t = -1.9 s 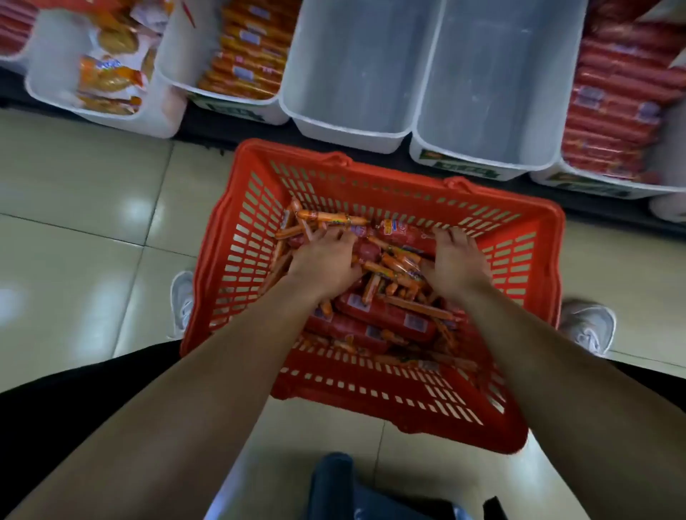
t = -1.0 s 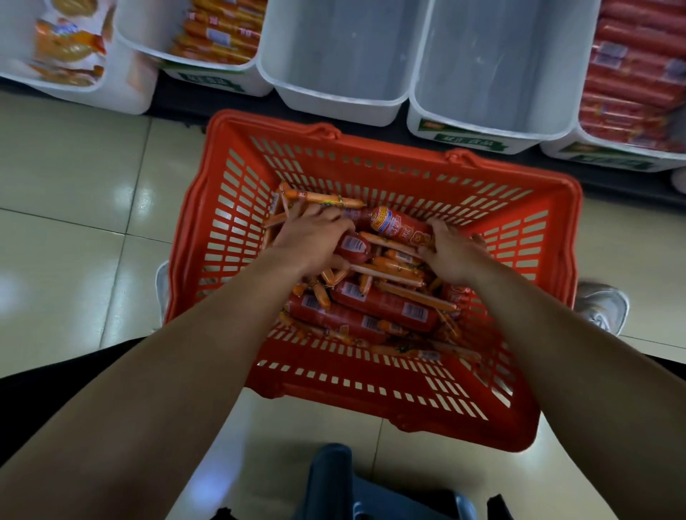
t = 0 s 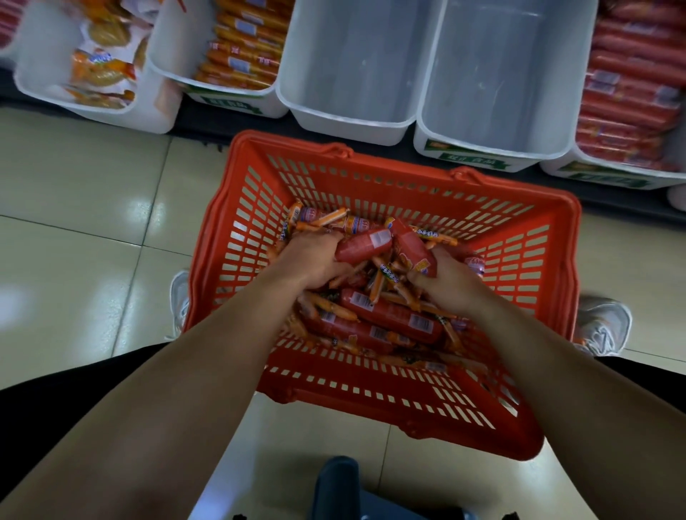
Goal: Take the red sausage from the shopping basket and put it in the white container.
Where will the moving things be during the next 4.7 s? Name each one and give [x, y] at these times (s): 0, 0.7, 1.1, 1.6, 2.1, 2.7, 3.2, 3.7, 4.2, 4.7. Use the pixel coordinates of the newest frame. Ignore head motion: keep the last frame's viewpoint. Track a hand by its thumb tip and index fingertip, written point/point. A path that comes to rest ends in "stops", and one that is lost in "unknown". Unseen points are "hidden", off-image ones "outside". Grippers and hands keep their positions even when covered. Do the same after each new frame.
thick red sausage: [413, 249] [458, 171] [404, 99] [364, 78] [399, 85] stops
thick red sausage: [361, 246] [273, 162] [263, 107] [256, 89] [338, 48] [370, 79] stops
left hand: [355, 266]/[342, 240] [243, 214]/[235, 165] [246, 138]/[233, 104] [244, 112]/[235, 87] [335, 57]/[313, 20] [315, 144]/[313, 121] [339, 291]/[328, 250] [365, 275]/[339, 217] [353, 272]/[330, 239] [344, 266]/[331, 247]
right hand: [407, 271]/[419, 257] [476, 226]/[492, 175] [407, 120]/[425, 84] [362, 91]/[380, 80] [419, 106]/[420, 79] [440, 155]/[444, 122] [423, 284]/[432, 254] [378, 271]/[420, 230] [382, 280]/[423, 228] [384, 274]/[419, 227]

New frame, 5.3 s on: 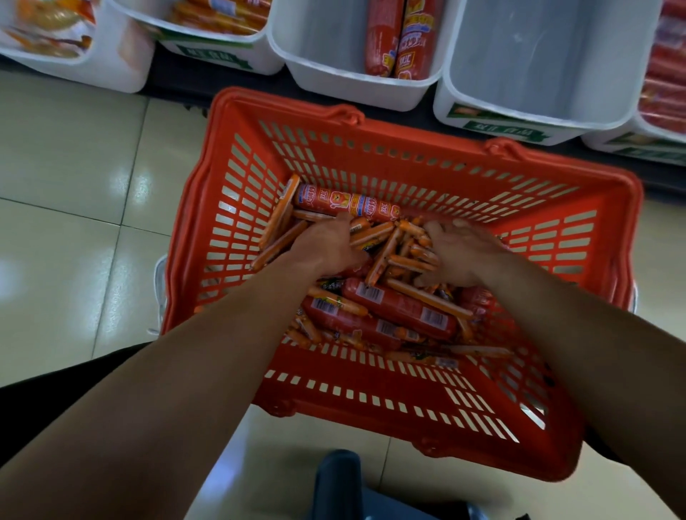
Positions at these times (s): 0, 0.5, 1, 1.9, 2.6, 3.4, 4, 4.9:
bunch of thin orange sausages: [418, 247] [407, 242] [409, 238] [554, 108] [534, 48] [507, 90] [522, 97] [522, 97]
bunch of thin orange sausages: [356, 235] [329, 234] [327, 239] [318, 109] [344, 24] [356, 44] [386, 17] [542, 69]
left hand: [369, 255]/[350, 212] [341, 254]/[332, 228] [350, 261]/[331, 230] [349, 163]/[324, 64] [373, 55]/[362, 1] [383, 75]/[371, 22] [412, 51]/outside [542, 114]/[550, 38]
right hand: [413, 282]/[428, 230] [401, 269]/[420, 252] [407, 269]/[416, 249] [541, 186]/[573, 129] [538, 90]/[545, 50] [527, 107]/[527, 78] [577, 38]/[568, 31] [641, 103]/[624, 104]

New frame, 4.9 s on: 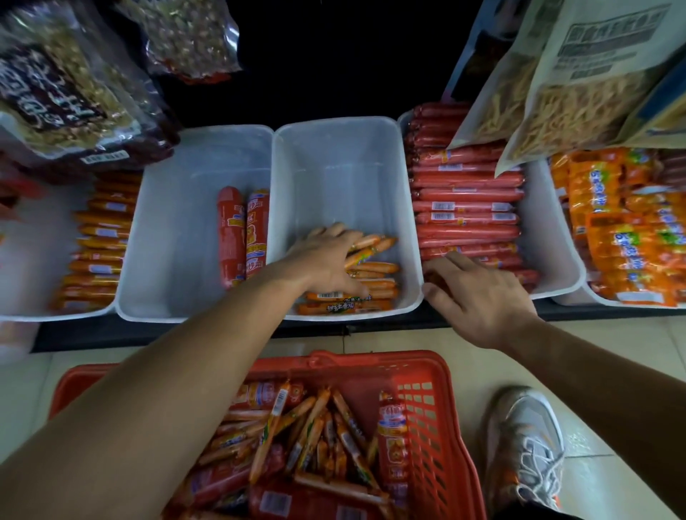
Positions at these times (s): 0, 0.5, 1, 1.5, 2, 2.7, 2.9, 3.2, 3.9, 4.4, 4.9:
bunch of thin orange sausages: [362, 255] [361, 256] [375, 272] [342, 265] stops
thick red sausage: [313, 504] [313, 504] [313, 504] [313, 504] [313, 504] [307, 493] [304, 492] [311, 489] [310, 399] [259, 273] [231, 247]
thick red sausage: [227, 475] [227, 475] [227, 475] [227, 475] [227, 475] [246, 466] [244, 475] [247, 475] [145, 424] [108, 323] [145, 278]
left hand: [371, 293]/[362, 231] [354, 250]/[360, 223] [372, 277]/[377, 243] [272, 333]/[268, 288] outside/[214, 481] [244, 488]/[223, 451] [234, 505]/[222, 465] outside/[219, 487] outside outside [51, 345]/[45, 333]
right hand: [425, 283]/[424, 275] [425, 283]/[425, 276] [426, 283]/[427, 276] [372, 267]/[377, 207] [298, 515]/[313, 440] outside/[300, 476] outside/[297, 478] outside/[293, 475] outside/[289, 463] [171, 378]/[188, 296] [181, 273]/[203, 243]

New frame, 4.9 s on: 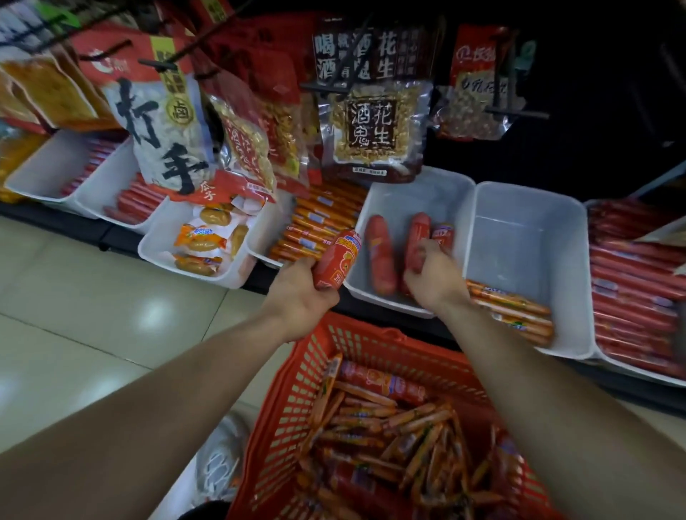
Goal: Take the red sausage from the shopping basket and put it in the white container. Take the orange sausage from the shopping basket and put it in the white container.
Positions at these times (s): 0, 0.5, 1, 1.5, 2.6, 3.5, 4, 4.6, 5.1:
thick red sausage: [337, 261] [386, 233] [361, 247] stops
left hand: [333, 288]/[326, 279] [393, 248]/[378, 231] [390, 284]/[381, 270] [376, 423]/[368, 400] [380, 459]/[370, 407] [383, 466]/[370, 406] [392, 438]/[381, 406] [383, 443]/[385, 398] [398, 440]/[389, 405]
right hand: [405, 268]/[416, 251] [432, 295]/[435, 274] [436, 303]/[434, 278] [482, 416]/[477, 384] [410, 467]/[419, 417] [426, 483]/[430, 431] [422, 476]/[441, 447] [425, 478]/[424, 423] [430, 493]/[441, 458]

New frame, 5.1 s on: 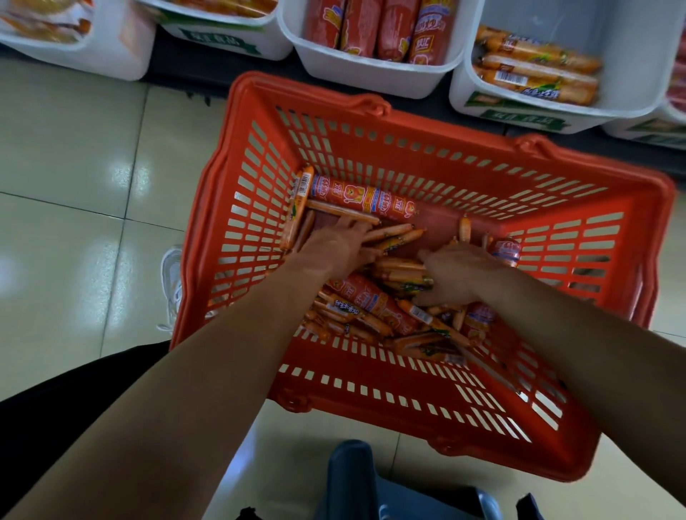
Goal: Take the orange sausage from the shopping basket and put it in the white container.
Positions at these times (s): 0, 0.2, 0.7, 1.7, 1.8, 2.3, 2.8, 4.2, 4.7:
bunch of thin orange sausages: [405, 273] [403, 278] [433, 243] outside outside [561, 16] outside outside outside
bunch of thin orange sausages: [386, 238] [384, 243] [367, 224] outside outside outside outside [557, 14] [572, 43]
left hand: [378, 252]/[369, 221] [378, 265]/[366, 237] [372, 235]/[364, 220] outside outside outside [442, 15]/[430, 16] [526, 53]/[546, 17] [580, 49]/[591, 15]
right hand: [412, 296]/[425, 266] [418, 301]/[426, 275] [431, 275]/[441, 250] outside [637, 42]/outside [564, 60]/outside [557, 83]/[542, 51] outside/[653, 85] outside/[659, 91]

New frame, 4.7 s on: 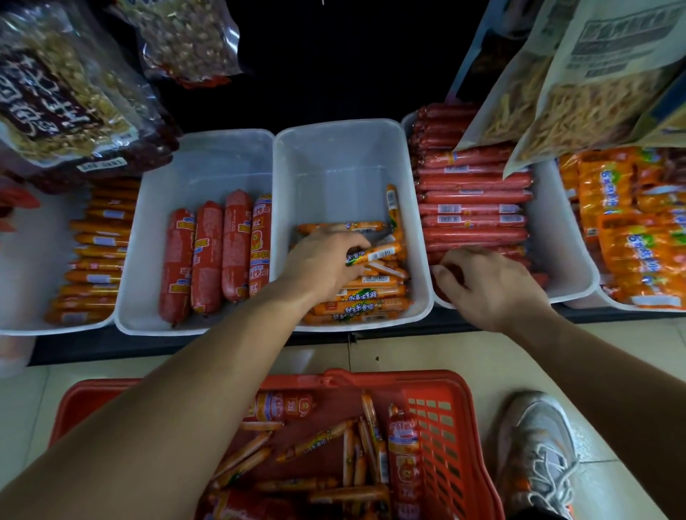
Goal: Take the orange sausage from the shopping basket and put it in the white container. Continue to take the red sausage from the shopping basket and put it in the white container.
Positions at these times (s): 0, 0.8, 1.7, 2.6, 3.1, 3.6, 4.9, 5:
bunch of thin orange sausages: [370, 255] [372, 244] [368, 245] [375, 254] [348, 236] stops
thick red sausage: [252, 507] [252, 507] [252, 507] [252, 507] [252, 507] [252, 507] [210, 479] [199, 476]
left hand: [369, 267]/[370, 240] [362, 275]/[375, 224] [381, 236]/[396, 200] [383, 283]/[375, 235] [376, 257]/[367, 211] [154, 515]/[157, 441] outside/[174, 495] outside/[165, 502]
right hand: [436, 266]/[445, 277] [434, 266]/[440, 261] [434, 262]/[439, 270] [434, 265]/[442, 276] [442, 265]/[454, 266] [283, 404]/[309, 349] [289, 447]/[280, 396] [279, 441]/[272, 393]

